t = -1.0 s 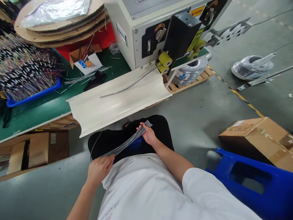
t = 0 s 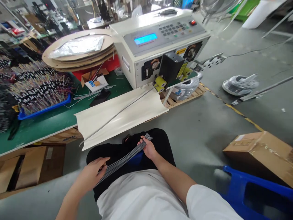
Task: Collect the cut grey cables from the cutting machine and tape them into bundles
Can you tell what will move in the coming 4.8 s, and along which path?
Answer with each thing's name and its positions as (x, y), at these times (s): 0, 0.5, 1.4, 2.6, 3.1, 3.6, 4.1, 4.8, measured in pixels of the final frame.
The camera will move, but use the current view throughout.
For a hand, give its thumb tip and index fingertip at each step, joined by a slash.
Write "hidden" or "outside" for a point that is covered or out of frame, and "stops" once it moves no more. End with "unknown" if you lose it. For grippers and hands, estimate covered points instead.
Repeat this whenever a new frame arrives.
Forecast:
grey cable: (114, 116) (113, 121) (103, 173) hidden hidden hidden hidden hidden
grey cable: hidden hidden hidden (117, 116) (117, 116) (116, 119) (111, 162) hidden
left hand: (104, 167)/(109, 160) (125, 130)/(122, 117) (110, 177)/(113, 173) (107, 180)/(104, 164) (112, 171)/(114, 162) (123, 130)/(117, 117) (111, 164)/(116, 156) (115, 175)/(118, 169)

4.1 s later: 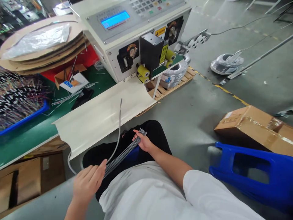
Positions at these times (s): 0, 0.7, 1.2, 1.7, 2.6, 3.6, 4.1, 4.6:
bundle of grey cables: (121, 157) (118, 159) (114, 163) (125, 156) (117, 162) (118, 160) (117, 163) (121, 159)
grey cable: hidden (95, 127) (95, 127) (95, 127) (97, 152) hidden hidden hidden
left hand: (103, 168)/(107, 159) (111, 176)/(114, 169) unknown

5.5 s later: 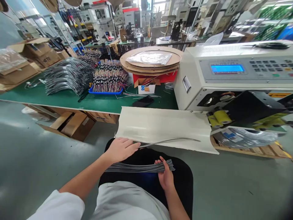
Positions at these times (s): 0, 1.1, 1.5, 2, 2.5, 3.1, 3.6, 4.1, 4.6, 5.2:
bundle of grey cables: (137, 169) (138, 171) (135, 168) (141, 170) (140, 171) (143, 171) (139, 170) (131, 168) (140, 172) (137, 173)
grey cable: hidden (155, 124) (155, 124) (155, 124) (154, 128) (136, 168) hidden hidden hidden hidden
grey cable: hidden hidden hidden hidden hidden hidden (178, 123) (178, 123) (178, 123) (142, 133)
left hand: (135, 150)/(139, 145) (110, 163)/(116, 157) (99, 165)/(104, 159) (158, 147)/(165, 137) (156, 144)/(156, 129) (124, 169)/(129, 166) (123, 175)/(126, 172) (98, 158)/(98, 153) (139, 163)/(146, 157) (150, 145)/(152, 130)
right hand: (164, 161)/(161, 158) (167, 163)/(164, 160) (164, 162)/(164, 158) (165, 162)/(164, 158) (167, 162)/(164, 159) (166, 162)/(163, 159) (167, 162)/(164, 160) (166, 162)/(164, 159) (166, 162)/(164, 161) (169, 164)/(166, 161)

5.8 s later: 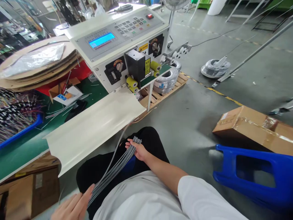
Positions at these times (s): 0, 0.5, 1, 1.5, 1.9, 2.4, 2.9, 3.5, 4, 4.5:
bundle of grey cables: (114, 171) (114, 172) (114, 171) (113, 170) (118, 166) (117, 165) (117, 166) (114, 170) (118, 178) (118, 174)
grey cable: hidden (104, 127) (104, 127) (104, 127) (104, 127) (107, 134) (108, 169) hidden hidden hidden
left hand: (87, 198)/(94, 187) (97, 199)/(101, 193) (103, 195)/(105, 189) (97, 198)/(99, 194) (100, 160)/(101, 150) (103, 143)/(98, 133) (92, 181)/(94, 172) (98, 190)/(102, 182) (117, 199)/(126, 182) (83, 218)/(88, 204)
right hand: (131, 141)/(129, 140) (133, 144)/(131, 141) (133, 141)/(130, 139) (132, 141)/(131, 140) (131, 143)/(130, 140) (130, 142)/(129, 140) (130, 143)/(128, 142) (131, 146)/(128, 143) (125, 161)/(127, 165) (144, 137)/(146, 137)

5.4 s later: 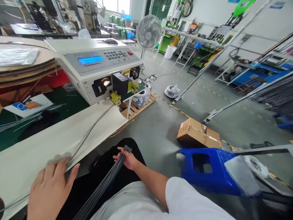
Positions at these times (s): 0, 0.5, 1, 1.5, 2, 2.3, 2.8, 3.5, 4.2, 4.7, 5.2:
bundle of grey cables: (104, 183) (100, 188) (96, 192) (97, 194) (95, 195) (100, 190) (103, 183) (93, 197) (99, 188) (95, 193) (99, 190)
grey cable: (69, 164) (76, 214) outside hidden hidden hidden hidden hidden hidden hidden hidden
grey cable: hidden hidden (62, 152) (62, 152) (62, 152) (62, 152) (65, 164) outside hidden hidden hidden
grey cable: hidden hidden hidden hidden hidden hidden hidden hidden (54, 149) (54, 149) (71, 147)
left hand: (75, 170)/(69, 157) (89, 212)/(95, 201) (87, 219)/(93, 207) unknown

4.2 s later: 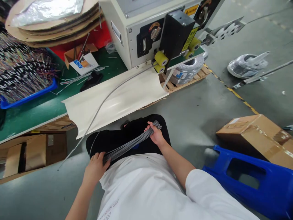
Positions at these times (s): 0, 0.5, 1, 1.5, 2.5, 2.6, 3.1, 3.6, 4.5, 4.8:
bundle of grey cables: (129, 145) (126, 147) (129, 147) (126, 148) (127, 147) (129, 146) (123, 148) (126, 148) (128, 146) (126, 148)
grey cable: (101, 106) (101, 106) (111, 108) (117, 119) (111, 160) (109, 157) hidden hidden hidden hidden
grey cable: hidden hidden hidden hidden (122, 93) (122, 93) (122, 93) (96, 107) (108, 152) (112, 161)

